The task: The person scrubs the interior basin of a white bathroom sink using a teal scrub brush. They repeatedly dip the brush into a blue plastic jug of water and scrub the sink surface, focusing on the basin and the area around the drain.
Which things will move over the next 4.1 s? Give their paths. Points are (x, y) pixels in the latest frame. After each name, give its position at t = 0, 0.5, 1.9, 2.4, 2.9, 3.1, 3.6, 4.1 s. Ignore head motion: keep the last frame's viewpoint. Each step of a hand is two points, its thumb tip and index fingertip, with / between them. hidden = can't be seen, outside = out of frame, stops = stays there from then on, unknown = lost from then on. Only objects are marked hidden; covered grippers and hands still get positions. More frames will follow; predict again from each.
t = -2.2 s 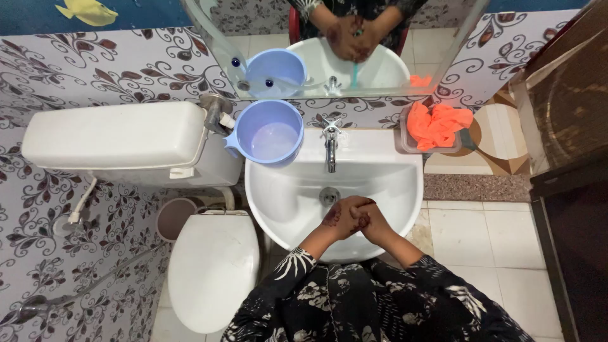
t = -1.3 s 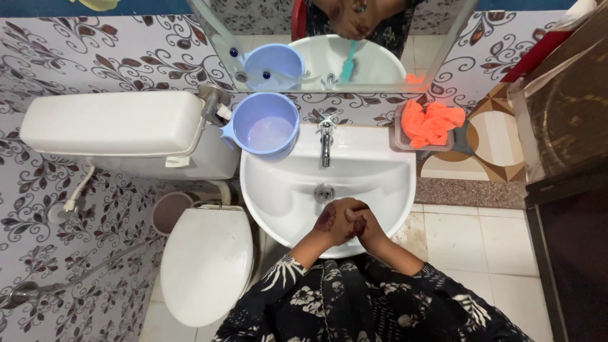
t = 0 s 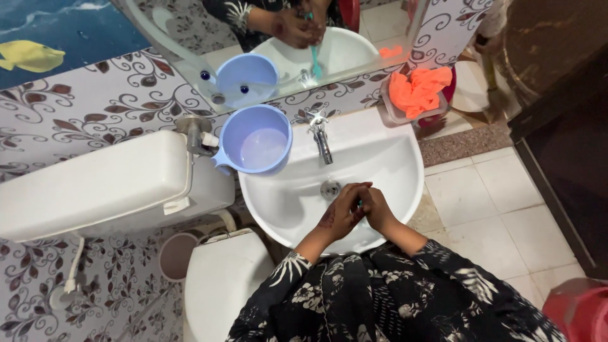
left hand: (371, 208)/(370, 184) (369, 201)/(368, 176) (355, 215)/(351, 186) (355, 204)/(357, 185) (352, 199)/(356, 184) (348, 213)/(354, 187) (358, 199)/(362, 191) (356, 203)/(359, 180)
right hand: (365, 186)/(355, 208) (366, 180)/(352, 198) (350, 211)/(346, 211) (352, 199)/(345, 197) (350, 195)/(344, 199) (347, 203)/(343, 206) (352, 197)/(353, 208) (355, 198)/(351, 192)

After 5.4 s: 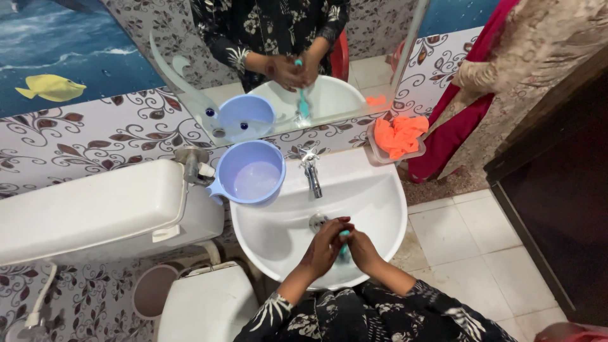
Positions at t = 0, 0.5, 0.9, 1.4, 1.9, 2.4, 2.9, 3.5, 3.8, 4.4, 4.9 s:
teal scrub brush: (344, 241) (347, 246) (342, 249) (339, 241) (339, 241) (340, 244) (342, 241) (347, 244) (347, 245) (358, 224) (348, 224)
left hand: (345, 235)/(350, 226) (354, 242)/(358, 234) (350, 243)/(354, 234) (350, 236)/(353, 230) (348, 237)/(350, 232) (343, 241)/(350, 230) (349, 238)/(354, 226) (355, 243)/(358, 233) (355, 244)/(357, 228) (350, 247)/(352, 226) (343, 245)/(345, 225)
right hand: (346, 233)/(338, 240) (351, 241)/(342, 240) (344, 248)/(342, 255) (339, 239)/(337, 250) (341, 240)/(337, 249) (344, 243)/(341, 252) (348, 242)/(348, 245) (350, 244)/(348, 252) (351, 247)/(346, 255) (353, 246)/(349, 233) (344, 241)/(338, 230)

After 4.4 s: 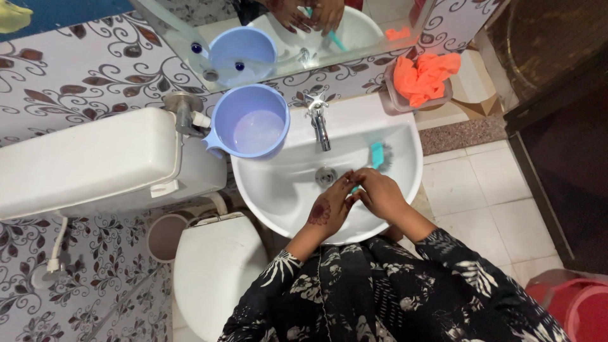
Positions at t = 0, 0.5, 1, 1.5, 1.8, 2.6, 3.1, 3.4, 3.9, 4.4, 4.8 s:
teal scrub brush: (369, 171) (357, 171) (354, 194) (373, 186) (368, 195) (381, 178) (369, 181) (380, 170) (371, 184) (371, 168) (368, 166)
left hand: (358, 196)/(362, 175) (351, 193)/(354, 173) (355, 198)/(355, 177) (364, 200)/(375, 183) (365, 196)/(376, 182) (369, 198)/(372, 176) (368, 194)/(371, 174) (372, 196)/(374, 173) (371, 194)/(371, 172) (369, 197)/(367, 171) (366, 184)/(363, 158)
right hand: (361, 193)/(358, 180) (352, 188)/(346, 177) (355, 198)/(342, 188) (370, 198)/(365, 188) (363, 196)/(359, 200) (371, 199)/(368, 191) (369, 191)/(361, 181) (372, 189)/(367, 183) (366, 180)/(353, 189) (366, 191)/(361, 177) (381, 152)/(363, 173)

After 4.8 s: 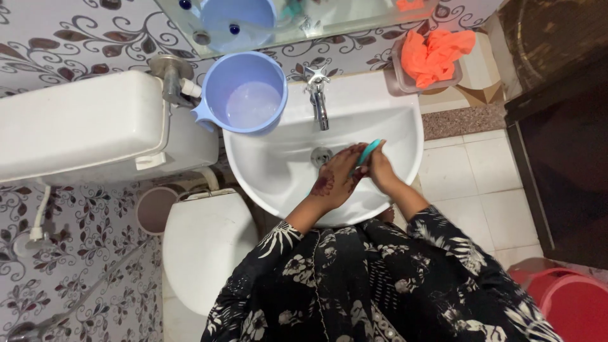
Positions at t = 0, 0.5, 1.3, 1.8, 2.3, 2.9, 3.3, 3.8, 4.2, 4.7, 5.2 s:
teal scrub brush: (368, 152) (362, 150) (352, 163) (354, 174) (357, 160) (356, 163) (351, 163) (360, 178) (357, 179) (334, 168) (322, 163)
left hand: (365, 171)/(364, 144) (369, 164)/(364, 139) (350, 154)/(355, 139) (347, 158)/(352, 147) (349, 152)/(357, 139) (353, 166)/(361, 154) (352, 164)/(355, 159) (354, 186)/(367, 174) (345, 184)/(358, 176) (330, 173)/(337, 167) (330, 176)/(331, 159)
right hand: (381, 138)/(361, 158) (369, 146)/(361, 157) (356, 154)/(352, 162) (357, 154)/(345, 161) (355, 149)/(352, 156) (371, 190)/(368, 179) (391, 239)/(312, 233) (375, 217)/(344, 195) (412, 220)/(394, 196) (349, 197)/(345, 168) (338, 199)/(344, 172)

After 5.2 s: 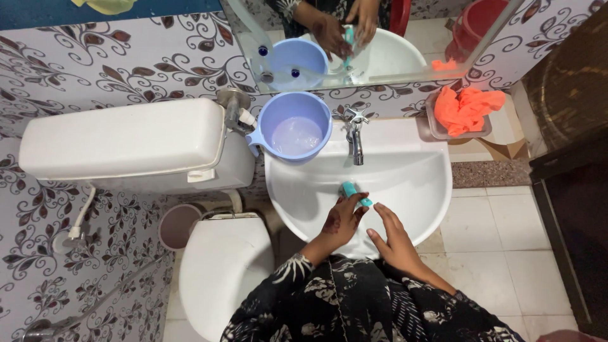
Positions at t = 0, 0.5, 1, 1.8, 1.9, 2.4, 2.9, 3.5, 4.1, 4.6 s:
teal scrub brush: (357, 196) (364, 221) (367, 218) (368, 224) (361, 205) (364, 200) (370, 210) (374, 214) (383, 220) (356, 213)
left hand: (365, 208)/(366, 193) (372, 230)/(369, 222) (381, 236)/(372, 218) (380, 230)/(375, 215) (374, 215)/(371, 199) (375, 213)/(368, 194) (384, 231)/(384, 214) (384, 228)/(383, 210) (381, 225)/(379, 210) (368, 221)/(363, 205)
right hand: (369, 233)/(375, 207) (372, 235)/(371, 216) (376, 242)/(374, 219) (380, 230)/(375, 217) (375, 219)/(373, 209) (374, 216)/(369, 200) (387, 234)/(383, 220) (386, 236)/(382, 219) (384, 220)/(378, 210) (373, 229)/(367, 214)

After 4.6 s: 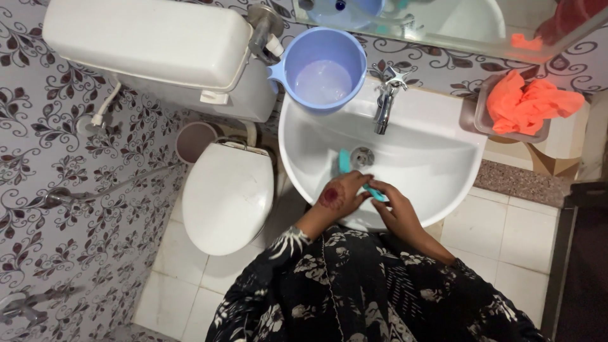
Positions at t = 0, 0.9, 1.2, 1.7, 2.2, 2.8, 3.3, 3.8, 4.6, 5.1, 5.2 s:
teal scrub brush: (362, 181) (342, 148) (402, 162) (377, 187) (456, 168) (425, 136) (440, 130) (455, 134) (464, 161) (464, 163) (438, 164)
left hand: (371, 194)/(372, 176) (339, 169)/(342, 157) (339, 168)/(341, 160) (374, 199)/(384, 176) (427, 217)/(453, 216) (428, 194)/(446, 184) (436, 191)/(449, 171) (440, 202)/(454, 181) (434, 228)/(447, 223) (430, 234)/(438, 227) (431, 237)/(434, 232)
right hand: (374, 203)/(373, 186) (359, 169)/(359, 160) (413, 181)/(413, 175) (371, 214)/(375, 189) (445, 208)/(455, 192) (427, 178)/(433, 146) (436, 167)/(442, 138) (442, 163)/(453, 141) (443, 201)/(456, 177) (437, 209)/(447, 191) (426, 210)/(437, 195)

